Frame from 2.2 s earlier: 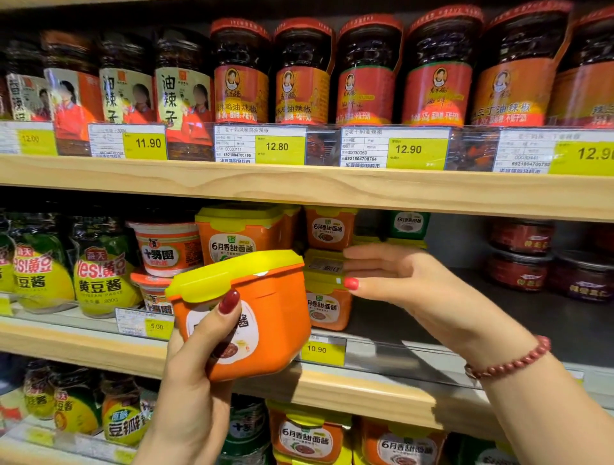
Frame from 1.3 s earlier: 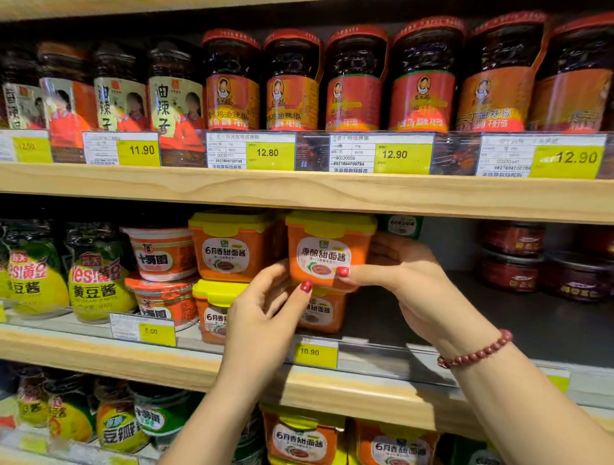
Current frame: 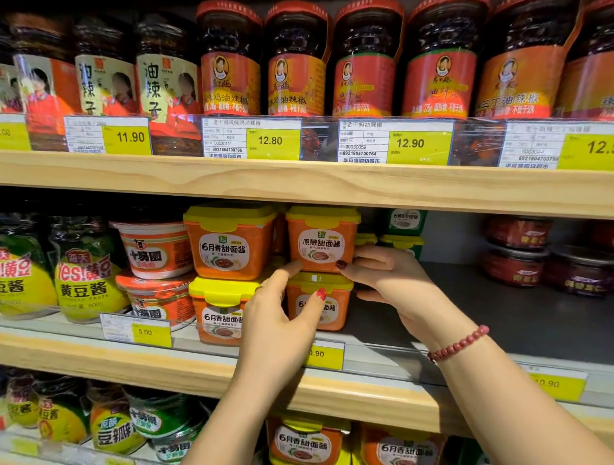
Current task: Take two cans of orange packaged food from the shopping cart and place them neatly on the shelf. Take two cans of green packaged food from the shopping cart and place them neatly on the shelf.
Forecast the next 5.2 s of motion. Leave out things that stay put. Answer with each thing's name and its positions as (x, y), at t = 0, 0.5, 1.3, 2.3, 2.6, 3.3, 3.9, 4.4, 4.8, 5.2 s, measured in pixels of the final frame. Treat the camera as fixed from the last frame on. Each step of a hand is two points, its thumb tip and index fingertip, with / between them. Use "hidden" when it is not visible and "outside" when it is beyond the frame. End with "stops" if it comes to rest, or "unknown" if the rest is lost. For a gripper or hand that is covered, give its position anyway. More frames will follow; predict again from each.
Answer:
left hand: (325, 291)/(311, 261) (446, 354)/(443, 307) unknown
right hand: (337, 267)/(340, 252) (519, 389)/(521, 334) unknown

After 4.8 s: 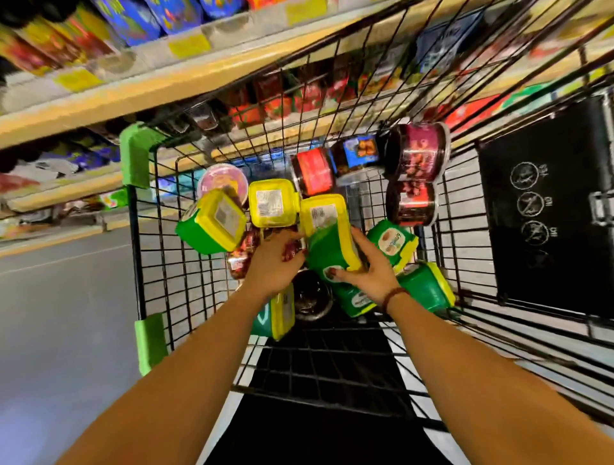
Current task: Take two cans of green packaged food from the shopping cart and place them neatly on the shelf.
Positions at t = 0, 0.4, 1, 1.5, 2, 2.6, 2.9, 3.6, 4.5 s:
green sauce tub with yellow lid: (333, 250) (342, 244) (326, 255) (299, 244) (302, 238) (274, 191) (174, 100) hidden hidden
green sauce tub with yellow lid: (391, 244) (391, 244) (391, 244) (386, 244) (388, 247) (415, 191) (469, 94) hidden hidden
left hand: (303, 253)/(304, 235) (301, 239)/(303, 228) (322, 242)/(311, 224) (293, 235)/(289, 233) (301, 232)/(296, 226) (252, 176)/(262, 178) (128, 63)/(141, 71) unknown
right hand: (328, 274)/(347, 231) (346, 246)/(348, 225) (357, 228)/(356, 233) (382, 238)/(404, 246) (390, 239)/(401, 246) (434, 186)/(429, 184) (572, 11)/outside unknown

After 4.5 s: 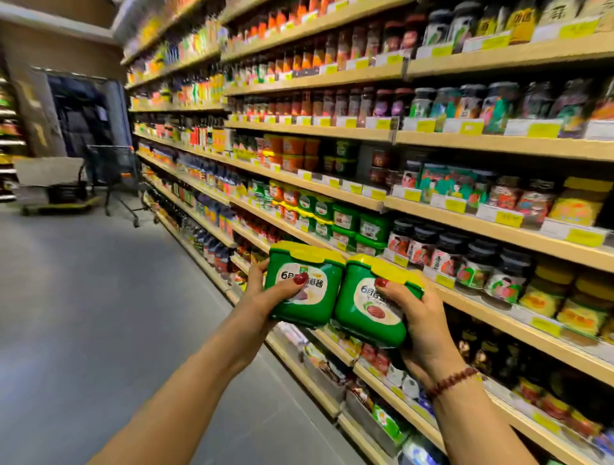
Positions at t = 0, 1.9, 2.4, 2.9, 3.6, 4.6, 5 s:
green sauce tub with yellow lid: (304, 285) (260, 168) (266, 159) (271, 151) (271, 142) (286, 144) (294, 145)
green sauce tub with yellow lid: (378, 300) (262, 153) (280, 146) (278, 151) (264, 145) stops
left hand: (307, 290)/(291, 263) (258, 166)/(259, 167) unknown
right hand: (365, 292)/(382, 283) (269, 158)/(275, 155) (286, 149)/(295, 147) (287, 158)/(296, 154) (275, 153)/(286, 147) (292, 153)/(297, 153) (300, 155)/(302, 156)

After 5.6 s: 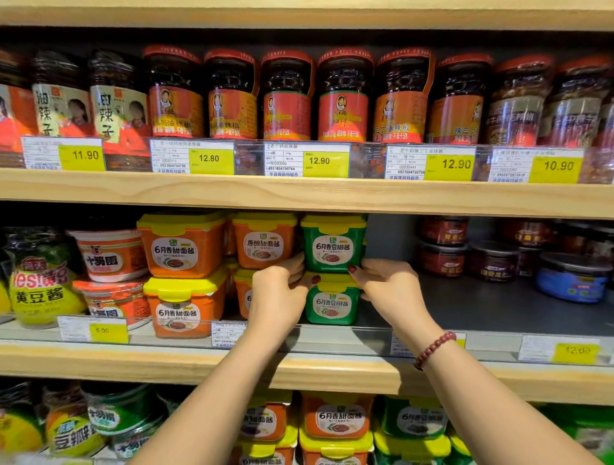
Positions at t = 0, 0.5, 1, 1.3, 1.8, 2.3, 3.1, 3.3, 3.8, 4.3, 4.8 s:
left hand: (306, 284)/(295, 284) (407, 326)/(401, 295) outside outside outside outside outside outside outside outside outside
right hand: (350, 270)/(349, 266) (454, 339)/(461, 310) outside unknown

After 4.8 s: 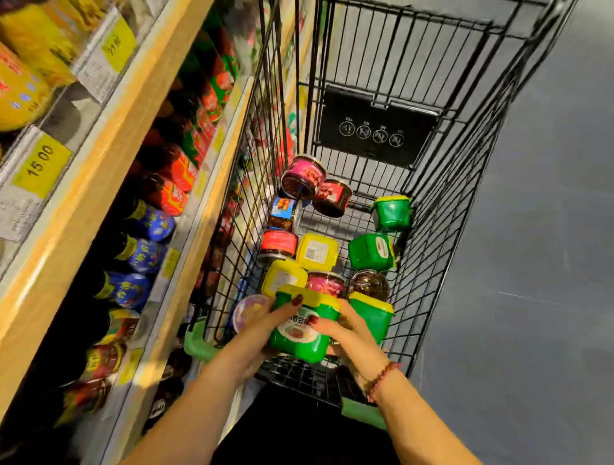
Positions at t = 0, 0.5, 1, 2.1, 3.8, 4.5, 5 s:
green sauce tub with yellow lid: (305, 324) (272, 313) (269, 314) (264, 343) hidden hidden hidden
left hand: (300, 305)/(296, 302) (271, 294)/(273, 293) (268, 293)/(268, 298) (254, 334)/(262, 317) unknown
right hand: (307, 322)/(316, 296) (353, 309)/(378, 302) (339, 304)/(378, 294) (372, 333)/(365, 283) unknown

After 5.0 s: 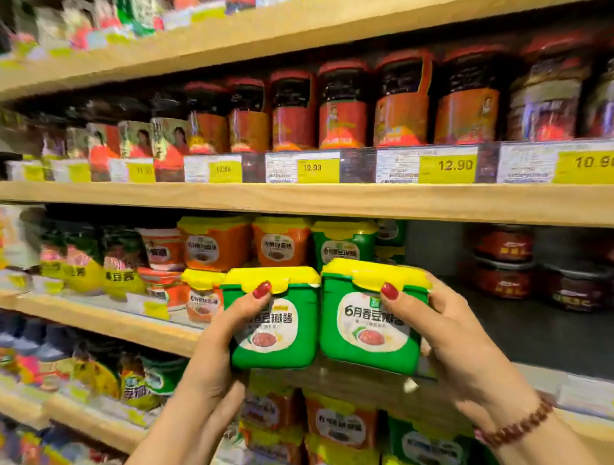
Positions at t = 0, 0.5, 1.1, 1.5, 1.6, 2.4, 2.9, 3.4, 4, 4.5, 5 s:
green sauce tub with yellow lid: (272, 317) (216, 272) (225, 271) (212, 277) (210, 279) (231, 273) (280, 260) (329, 251) (332, 254) (333, 254) (323, 255)
green sauce tub with yellow lid: (373, 315) (322, 296) (329, 283) (324, 288) (322, 289) (329, 304) (317, 313) stops
left hand: (214, 255)/(229, 290) (211, 257)/(219, 260) (218, 255)/(228, 255) (202, 259)/(217, 255) (201, 265)/(213, 260) (224, 259)/(240, 255) (283, 256)/(296, 238) (305, 252)/(308, 256) (302, 267)/(309, 265) (305, 269)/(312, 263) (346, 331)/(335, 294)
right hand: (386, 309)/(367, 278) (327, 285)/(331, 273) (337, 272)/(339, 264) (328, 282)/(340, 257) (323, 289)/(338, 257) (334, 321)/(345, 280) (295, 301)/(314, 260) (335, 281)/(351, 244) (337, 279)/(353, 250) (340, 280)/(355, 254) (411, 343)/(422, 304)

